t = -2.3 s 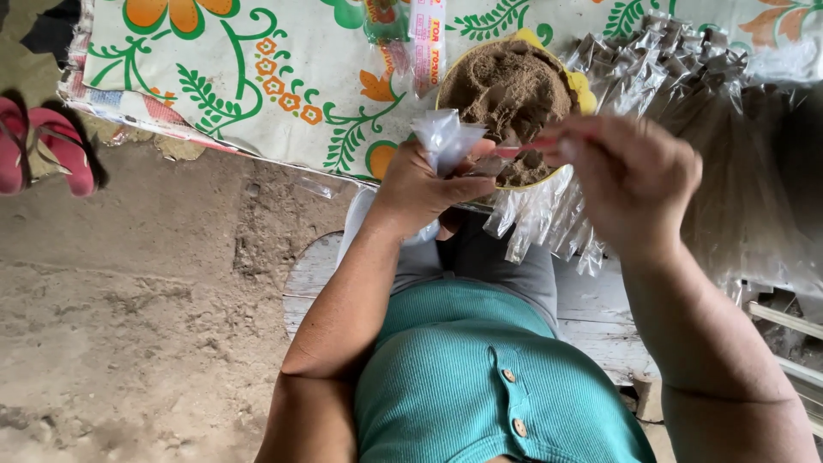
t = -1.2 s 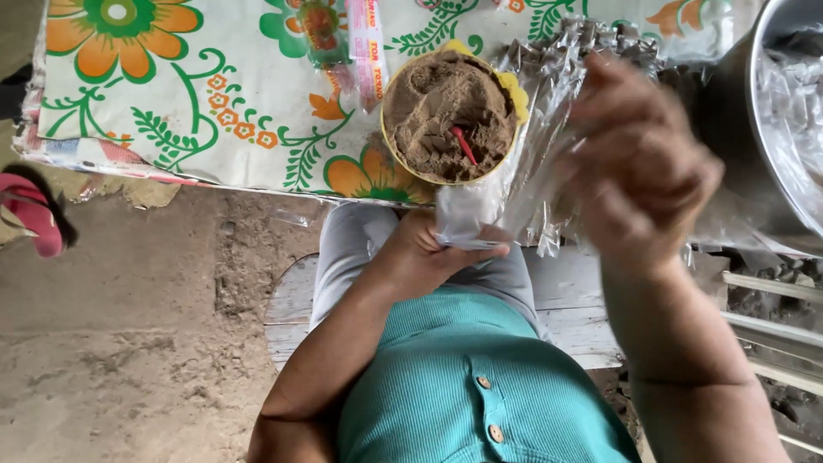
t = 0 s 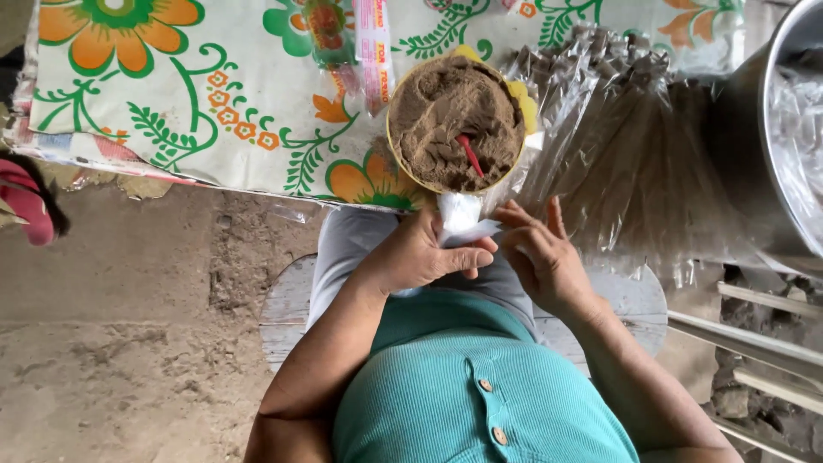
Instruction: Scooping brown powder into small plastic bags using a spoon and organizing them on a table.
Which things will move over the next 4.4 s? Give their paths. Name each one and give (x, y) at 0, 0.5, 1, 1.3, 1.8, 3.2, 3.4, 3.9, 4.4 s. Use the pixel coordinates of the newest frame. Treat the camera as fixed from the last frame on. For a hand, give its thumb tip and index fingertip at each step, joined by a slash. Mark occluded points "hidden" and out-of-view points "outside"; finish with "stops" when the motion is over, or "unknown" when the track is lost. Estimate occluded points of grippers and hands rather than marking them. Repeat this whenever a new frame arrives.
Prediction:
small red plastic spoon: (472, 156) (472, 156) (472, 156) (472, 156) (472, 156) (472, 156) (464, 152) (476, 146) (498, 133)
bundle of empty clear plastic bags: (460, 224) (474, 239) (443, 233) (458, 216) (423, 201) (356, 185) (364, 183) (365, 181) (378, 174)
long clear plastic bag: hidden hidden hidden (498, 224) (475, 229) (400, 193) (403, 192) (407, 196) (420, 193)
left hand: (492, 258)/(493, 248) (503, 282)/(482, 276) (475, 277)/(484, 276) (482, 237)/(510, 239) (445, 206)/(462, 180) (405, 207)/(398, 195) (407, 205)/(392, 203) (412, 210)/(394, 193) (430, 208)/(411, 199)
right hand: (497, 247)/(504, 243) (495, 263)/(493, 240) (510, 306)/(505, 293) (512, 247)/(512, 194) (520, 200)/(523, 201) (482, 194)/(473, 160) (464, 174)/(455, 167) (486, 129)/(490, 123) (522, 111)/(515, 101)

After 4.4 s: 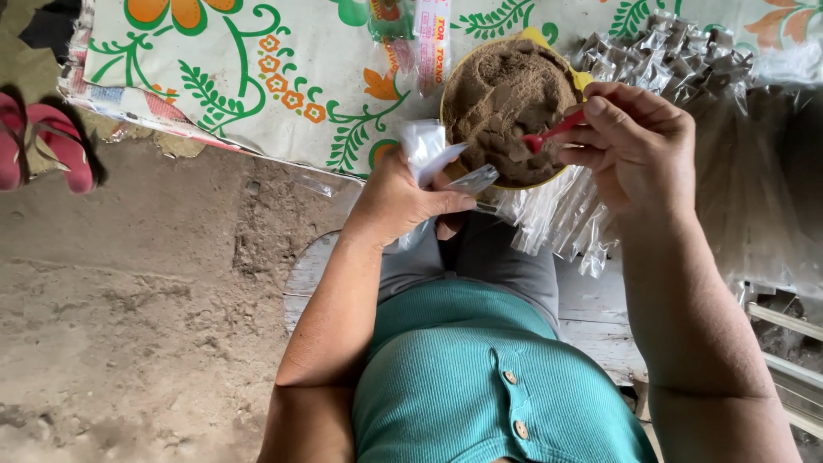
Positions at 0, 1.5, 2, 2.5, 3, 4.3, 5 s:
small red plastic spoon: (557, 127) (526, 158) stops
bundle of empty clear plastic bags: (426, 159) (530, 199) (532, 234) (530, 235) (516, 221) (478, 188) (495, 201)
long clear plastic bag: (468, 184) (582, 240) (701, 153) (609, 160) (609, 160) hidden hidden
left hand: (476, 200)/(457, 189) (567, 261)/(585, 206) (551, 272)/(536, 281) (559, 285)/(568, 267) (550, 261)/(543, 254) (527, 227)/(534, 201) (537, 247)/(514, 232)
right hand: (589, 106)/(583, 94) (593, 235)/(605, 238) unknown

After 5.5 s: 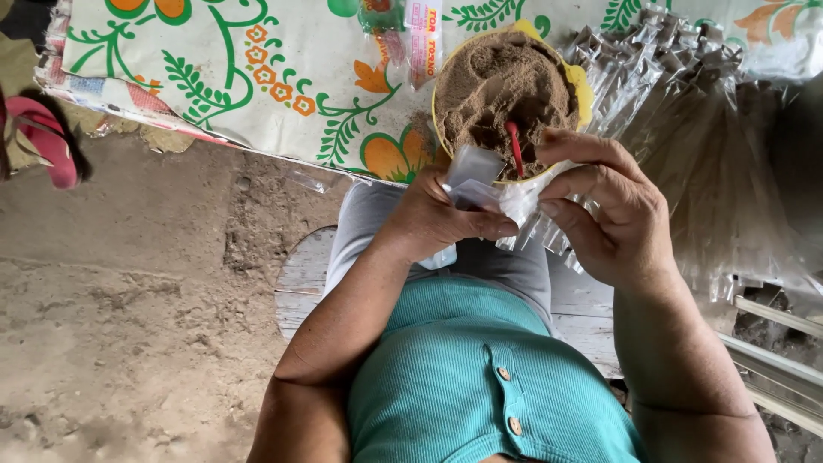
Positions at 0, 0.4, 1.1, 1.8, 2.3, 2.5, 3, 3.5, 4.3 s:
small red plastic spoon: (516, 148) (516, 148) (524, 115) (522, 97) (550, 112) (535, 134) (563, 125) (516, 143) (516, 143)
bundle of empty clear plastic bags: (469, 183) (406, 157) (391, 151) (404, 152) (445, 141) (453, 140) (456, 147) (463, 177) (508, 223)
long clear plastic bag: (521, 203) (455, 168) (427, 162) (442, 165) (491, 158) (491, 157) (500, 169) (526, 210) (667, 108)
left hand: (512, 230)/(492, 219) (457, 188)/(445, 176) (437, 185)/(409, 175) (449, 190)/(421, 177) (496, 185)/(467, 160) (499, 180)/(489, 146) (503, 187)/(487, 153) (504, 219)/(503, 198) (534, 266)/(541, 241)
right hand: (545, 197)/(547, 199) (518, 189)/(517, 157) (567, 110)/(547, 123) (549, 75)/(549, 53) (579, 87)/(578, 65) (572, 117)/(580, 99) (610, 94)/(608, 77) (517, 241)/(518, 195) (820, 125)/(813, 81)

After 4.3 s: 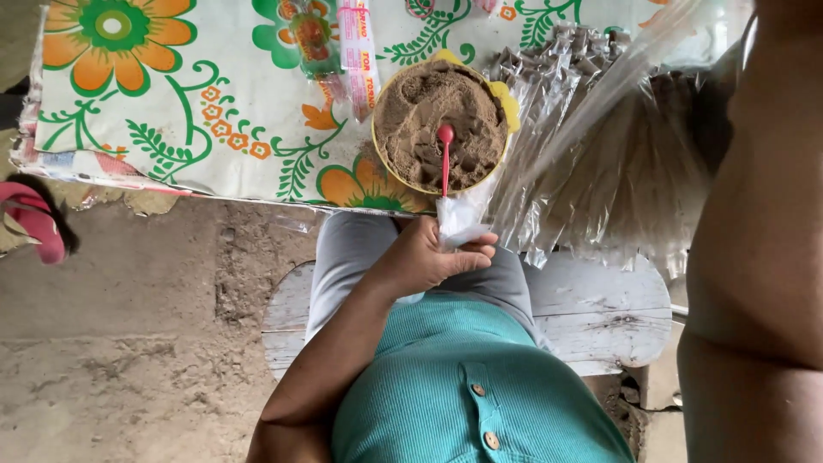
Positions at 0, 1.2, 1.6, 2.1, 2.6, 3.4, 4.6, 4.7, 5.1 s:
small red plastic spoon: (445, 158) (445, 158) (445, 158) (445, 158) (445, 158) (445, 158) (445, 158) (439, 149) (449, 131)
bundle of empty clear plastic bags: (458, 225) (445, 202) (471, 214) (466, 210) (429, 206) (433, 197) (343, 180) stops
long clear plastic bag: (598, 103) (520, 161) (520, 161) hidden hidden hidden hidden hidden hidden
long clear plastic bag: hidden hidden hidden (489, 218) (461, 232) (463, 206) (370, 184) stops
left hand: (486, 262)/(492, 238) (463, 214)/(498, 201) (483, 238)/(494, 249) (482, 229)/(510, 238) (465, 212)/(480, 228) (476, 237)/(472, 230) (390, 201)/(377, 194) (391, 203)/(375, 192) (405, 210)/(386, 200)
right hand: (733, 98)/(718, 62) (498, 263)/(495, 243) (508, 223)/(505, 207) (504, 239)/(511, 195) (503, 211)/(507, 186) (515, 211)/(515, 181) (442, 191)/(428, 190) (440, 189)/(428, 180) (463, 158)/(451, 157)

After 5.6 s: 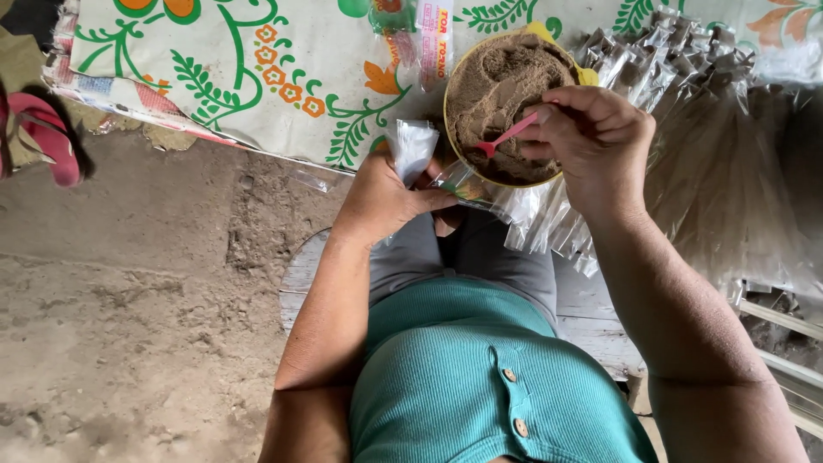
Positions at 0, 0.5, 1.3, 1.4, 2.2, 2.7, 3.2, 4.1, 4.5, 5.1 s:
small red plastic spoon: (512, 131) (546, 126) (522, 147) stops
bundle of empty clear plastic bags: (411, 156) (436, 152) (461, 160) (480, 177) (541, 235) (519, 207) (517, 197) (527, 207) (422, 161) (501, 189)
long clear plastic bag: (453, 180) (475, 179) (502, 203) (533, 220) (731, 165) (628, 149) hidden hidden hidden hidden
long clear plastic bag: hidden hidden hidden hidden hidden hidden hidden (565, 215) (538, 241) (549, 212)
left hand: (460, 200)/(444, 188) (482, 197)/(463, 186) (506, 198)/(511, 178) (511, 215)/(519, 201) (562, 284)/(572, 278) (544, 223)/(551, 257) (547, 217)/(566, 192) (561, 255)/(563, 237) (469, 169)/(478, 182) (538, 238)/(535, 230)
right hand: (542, 108)/(544, 99) (586, 100)/(583, 92) (521, 233)/(524, 174) (521, 240)/(526, 209) unknown

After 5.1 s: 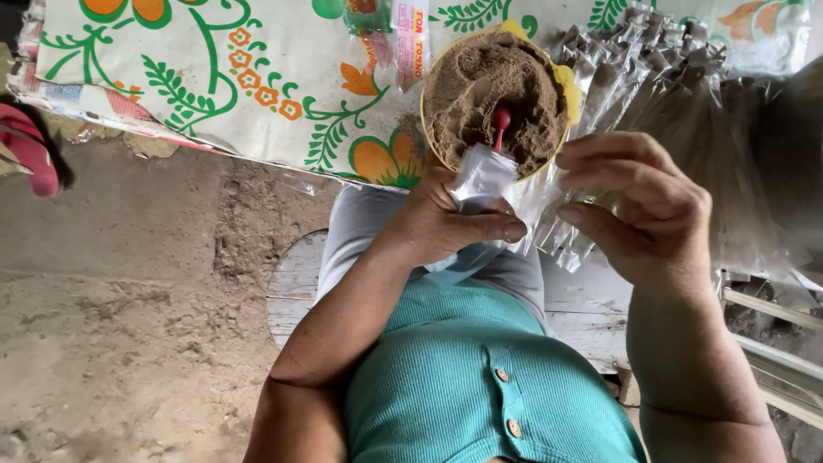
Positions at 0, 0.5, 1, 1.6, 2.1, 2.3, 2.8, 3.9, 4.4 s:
small red plastic spoon: (499, 135) (499, 135) (499, 135) (501, 129) (487, 118) (479, 122) (532, 113) (513, 151) (513, 151)
bundle of empty clear plastic bags: (480, 184) (463, 182) (386, 160) (374, 156) (378, 155) (382, 152) (426, 148) (458, 206) (513, 238)
long clear plastic bag: (527, 206) (513, 203) (432, 171) (414, 168) (416, 172) (417, 172) (467, 168) (518, 234) (661, 164)
left hand: (518, 231)/(515, 224) (508, 232)/(485, 231) (437, 195)/(419, 187) (428, 193)/(409, 177) (431, 193)/(412, 199) (433, 192)/(415, 197) (472, 192)/(456, 185) (492, 249)/(508, 212) (538, 287)/(548, 270)
right hand: (559, 206)/(567, 191) (539, 203)/(543, 189) (508, 188)/(490, 167) (486, 179)/(473, 177) (508, 91)/(508, 78) (500, 94)/(499, 78) (562, 84)/(559, 71) (556, 264)/(557, 254) (788, 64)/outside

